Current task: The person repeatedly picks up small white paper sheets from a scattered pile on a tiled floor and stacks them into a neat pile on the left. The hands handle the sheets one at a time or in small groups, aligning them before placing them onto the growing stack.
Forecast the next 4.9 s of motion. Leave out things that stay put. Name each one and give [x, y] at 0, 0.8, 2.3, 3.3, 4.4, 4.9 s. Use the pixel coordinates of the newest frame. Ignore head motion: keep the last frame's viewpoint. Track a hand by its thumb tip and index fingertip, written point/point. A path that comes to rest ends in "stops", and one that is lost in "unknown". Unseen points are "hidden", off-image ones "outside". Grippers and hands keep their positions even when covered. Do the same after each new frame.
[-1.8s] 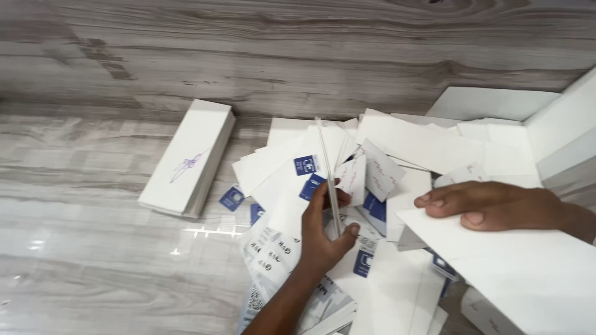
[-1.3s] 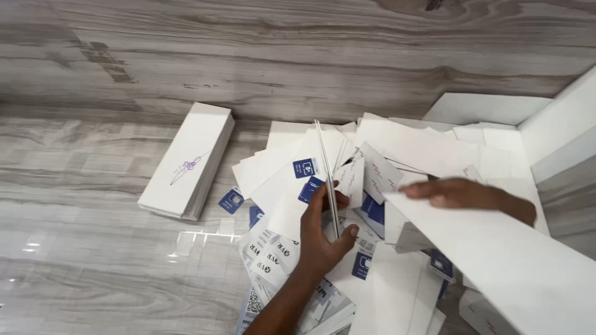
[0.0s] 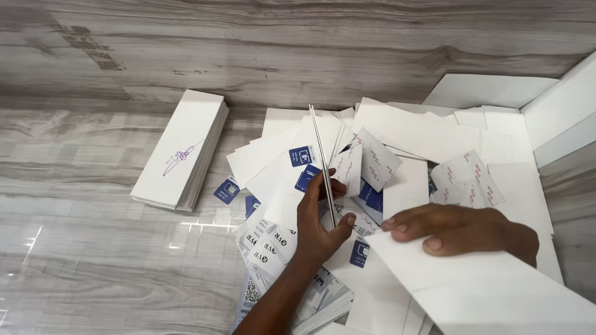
thin bundle of white paper sheets: [323, 167] [325, 170] [303, 167] [186, 141] [168, 151] [172, 144]
long white paper sheet: [484, 290] [481, 294] [309, 166] hidden hidden hidden
left hand: [356, 215]/[330, 170] [357, 217]/[334, 172] [311, 198]/[322, 163] [214, 156]/[158, 135] [230, 111]/[179, 100] [229, 106]/[185, 103]
right hand: [455, 286]/[425, 236] [459, 277]/[430, 247] [330, 255]/[333, 213] [324, 264]/[321, 241] [322, 262]/[316, 247] [322, 263]/[316, 249]

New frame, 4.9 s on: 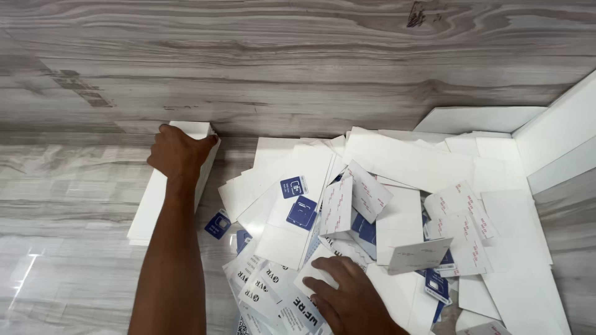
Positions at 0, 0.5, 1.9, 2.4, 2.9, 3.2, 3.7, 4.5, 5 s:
thin bundle of white paper sheets: [160, 186] [159, 190] [171, 191] stops
thick bundle of white paper sheets: [408, 162] [408, 162] [408, 162] [425, 141] [499, 97] [471, 117] [443, 134] [419, 202] [375, 266]
left hand: [218, 143]/[174, 142] [218, 141]/[166, 137] [346, 225]/[335, 197] [344, 222]/[337, 198] [343, 220]/[337, 199] [341, 220]/[336, 199] [341, 221]/[338, 201] [334, 214]/[331, 198] [326, 207]/[330, 198]
right hand: [314, 303]/[308, 288] [315, 301]/[309, 284] [417, 203]/[424, 145] [428, 181]/[448, 114] [429, 165]/[480, 90] [412, 175]/[453, 110] [395, 191]/[423, 138] [366, 279]/[371, 209] [337, 313]/[353, 246]

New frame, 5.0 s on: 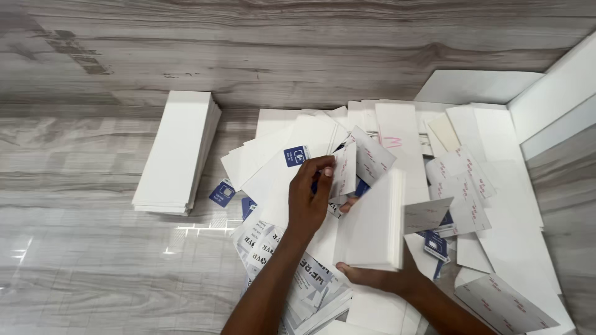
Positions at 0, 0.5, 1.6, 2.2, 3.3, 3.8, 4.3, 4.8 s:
thick bundle of white paper sheets: [375, 223] [354, 204] [378, 192] [376, 192] [189, 123] [173, 133] stops
left hand: [328, 167]/[332, 160] [323, 167]/[332, 162] [385, 210]/[357, 163] [396, 213]/[362, 168] [221, 140]/[173, 125] [200, 138]/[165, 140] [210, 163]/[147, 127] [202, 165]/[150, 131]
right hand: [339, 267]/[355, 203] [335, 263]/[342, 205] [365, 259]/[373, 213] [381, 250]/[372, 219] [337, 232]/[321, 224] [331, 235]/[319, 234] [328, 238]/[320, 238] [327, 242]/[320, 238]

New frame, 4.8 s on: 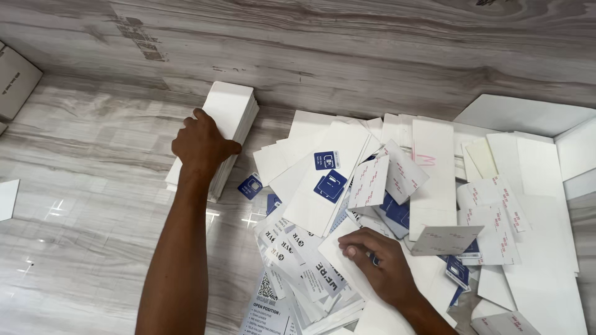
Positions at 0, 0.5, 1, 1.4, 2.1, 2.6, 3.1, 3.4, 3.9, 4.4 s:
bundle of long white paper sheets: [308, 178] [308, 178] [308, 178] [308, 178] [308, 178] [308, 178] [321, 172] [332, 162] [325, 156] [321, 158]
small blue card with white label: [325, 160] [325, 160] [325, 160] [325, 160] [325, 160] [325, 160] [325, 160] [322, 153] [320, 139] [316, 141]
small dark blue card: [331, 186] [331, 186] [331, 186] [331, 186] [331, 186] [331, 186] [331, 186] [323, 179] [308, 160] [307, 162]
left hand: [239, 155]/[196, 116] [239, 154]/[197, 115] [247, 153]/[197, 108] [237, 178]/[196, 113] [230, 178]/[199, 115] [270, 158]/[231, 105] [345, 197]/[311, 153] [333, 197]/[311, 150] [325, 182]/[300, 135] [329, 189]/[295, 136]

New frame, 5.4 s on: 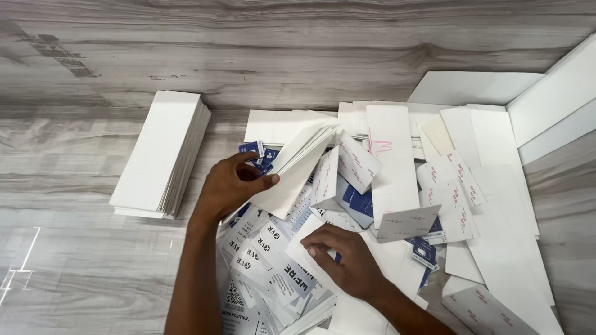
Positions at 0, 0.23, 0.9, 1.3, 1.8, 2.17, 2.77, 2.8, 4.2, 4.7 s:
bundle of long white paper sheets: [284, 165] [287, 171] [268, 149] [270, 142] [259, 141] [284, 145] [250, 142] [244, 138] [240, 145] [250, 139]
small dark blue card: [268, 161] [268, 172] hidden hidden [248, 208] stops
left hand: [282, 182]/[252, 156] [293, 192]/[259, 159] [266, 154]/[259, 155] [270, 164]/[271, 158] [277, 198]/[274, 143] [290, 203]/[284, 141] [267, 164]/[258, 130] [265, 164]/[257, 128] [279, 180]/[263, 134] [289, 180]/[269, 136]

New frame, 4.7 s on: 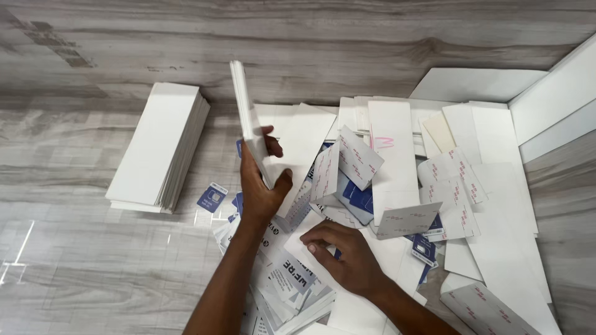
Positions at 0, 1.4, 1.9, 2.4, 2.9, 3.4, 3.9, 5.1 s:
bundle of long white paper sheets: [253, 132] [151, 136] [156, 130] [145, 144] stops
left hand: [291, 174]/[272, 129] [190, 152]/[125, 132] [193, 136]/[135, 121] [198, 115]/[149, 111] [200, 121]/[142, 98] [198, 121]/[143, 98] [223, 111]/[177, 75] [329, 193]/[321, 156]
right hand: [310, 247]/[306, 242] [311, 246]/[306, 241] [311, 247]/[306, 242] [310, 248]/[304, 243] [310, 245]/[305, 240] [310, 245]/[305, 240] [309, 243]/[305, 239] [367, 175]/[373, 145]

